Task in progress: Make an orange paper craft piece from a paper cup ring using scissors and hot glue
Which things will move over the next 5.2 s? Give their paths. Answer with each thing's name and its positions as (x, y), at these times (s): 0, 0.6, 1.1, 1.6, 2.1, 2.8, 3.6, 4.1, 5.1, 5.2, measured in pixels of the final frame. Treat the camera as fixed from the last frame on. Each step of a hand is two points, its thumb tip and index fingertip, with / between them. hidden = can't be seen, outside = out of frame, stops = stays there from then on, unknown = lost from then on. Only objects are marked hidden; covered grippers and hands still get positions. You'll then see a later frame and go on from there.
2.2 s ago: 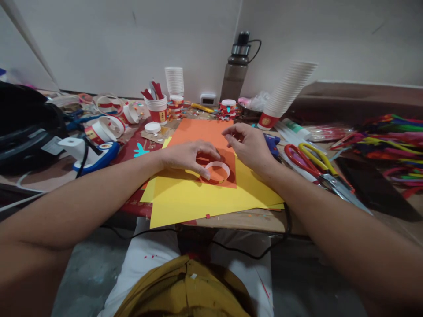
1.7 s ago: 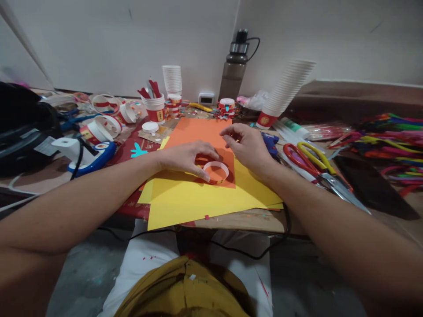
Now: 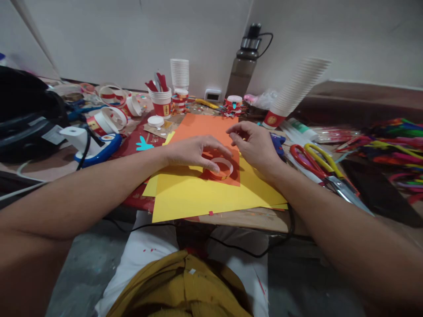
left hand: (220, 172)/(233, 159) (219, 174)/(235, 154) (219, 177)/(233, 156) (217, 172)/(231, 154) (217, 171)/(230, 154) (218, 174)/(231, 157) (221, 155)/(228, 151) (221, 160)/(230, 152) (217, 175)/(232, 159) (217, 175)/(232, 159)

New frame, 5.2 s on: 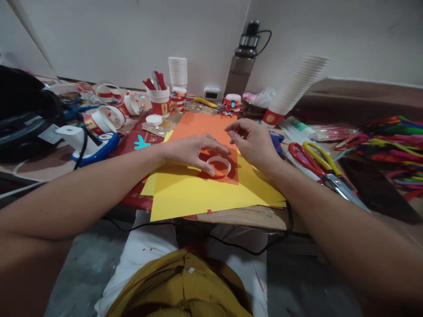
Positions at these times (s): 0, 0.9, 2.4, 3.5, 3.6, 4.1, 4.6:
right hand: (228, 131)/(225, 132) (233, 133)/(228, 133) (229, 140)/(224, 141) (227, 142)/(222, 142) (227, 142)/(222, 141) (228, 143)/(223, 142) (226, 145)/(222, 145)

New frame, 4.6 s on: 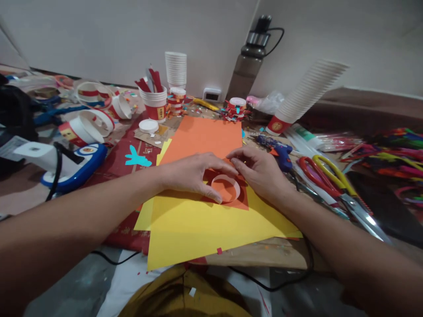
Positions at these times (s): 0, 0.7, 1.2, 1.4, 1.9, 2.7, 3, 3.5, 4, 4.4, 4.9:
left hand: (222, 201)/(239, 178) (224, 203)/(239, 179) (222, 202)/(239, 179) (222, 200)/(238, 181) (220, 200)/(240, 179) (223, 150)/(222, 151) (224, 154)/(222, 156) (224, 157)/(222, 158) (226, 177)/(231, 164) (224, 176)/(228, 163) (222, 187)/(229, 173)
right hand: (233, 160)/(228, 160) (233, 160)/(228, 161) (232, 161)/(228, 161) (232, 161)/(227, 161) (232, 156)/(231, 153) (227, 196)/(218, 167) (226, 206)/(216, 174) (223, 206)/(211, 177) (222, 206)/(213, 172) (222, 210)/(215, 174) (231, 211)/(225, 174)

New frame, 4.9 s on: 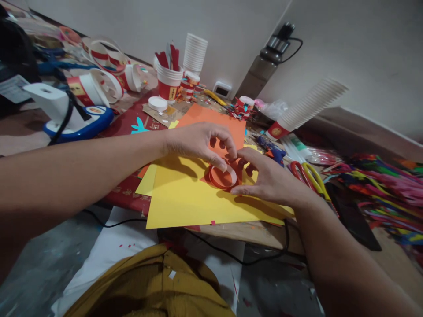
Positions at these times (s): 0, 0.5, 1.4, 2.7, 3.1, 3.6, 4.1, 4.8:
left hand: (225, 169)/(232, 159) (219, 179)/(228, 168) (225, 164)/(228, 157) (223, 182)/(242, 167) (221, 183)/(242, 166) (221, 184)/(240, 169) stops
right hand: (228, 192)/(227, 161) (227, 189)/(228, 167) (228, 191)/(227, 159) (245, 153)/(238, 148) (245, 153)/(238, 148) (246, 153)/(239, 147) (279, 153)/(285, 154) (271, 156)/(284, 158)

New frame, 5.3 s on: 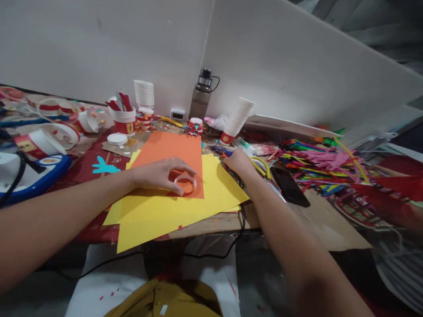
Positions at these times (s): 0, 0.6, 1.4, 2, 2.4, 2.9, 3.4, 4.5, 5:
blue hot glue gun: (225, 153) (243, 135) (236, 164) (208, 178) stops
left hand: (183, 192)/(194, 176) (184, 191)/(195, 176) (183, 192)/(198, 164) stops
right hand: (225, 162)/(230, 158) (237, 148)/(236, 147) (232, 182)/(229, 170) (211, 189)/(208, 184) (209, 189)/(209, 187) (210, 190)/(213, 192) (210, 190)/(211, 190) (212, 191)/(211, 189) (209, 192)/(209, 192)

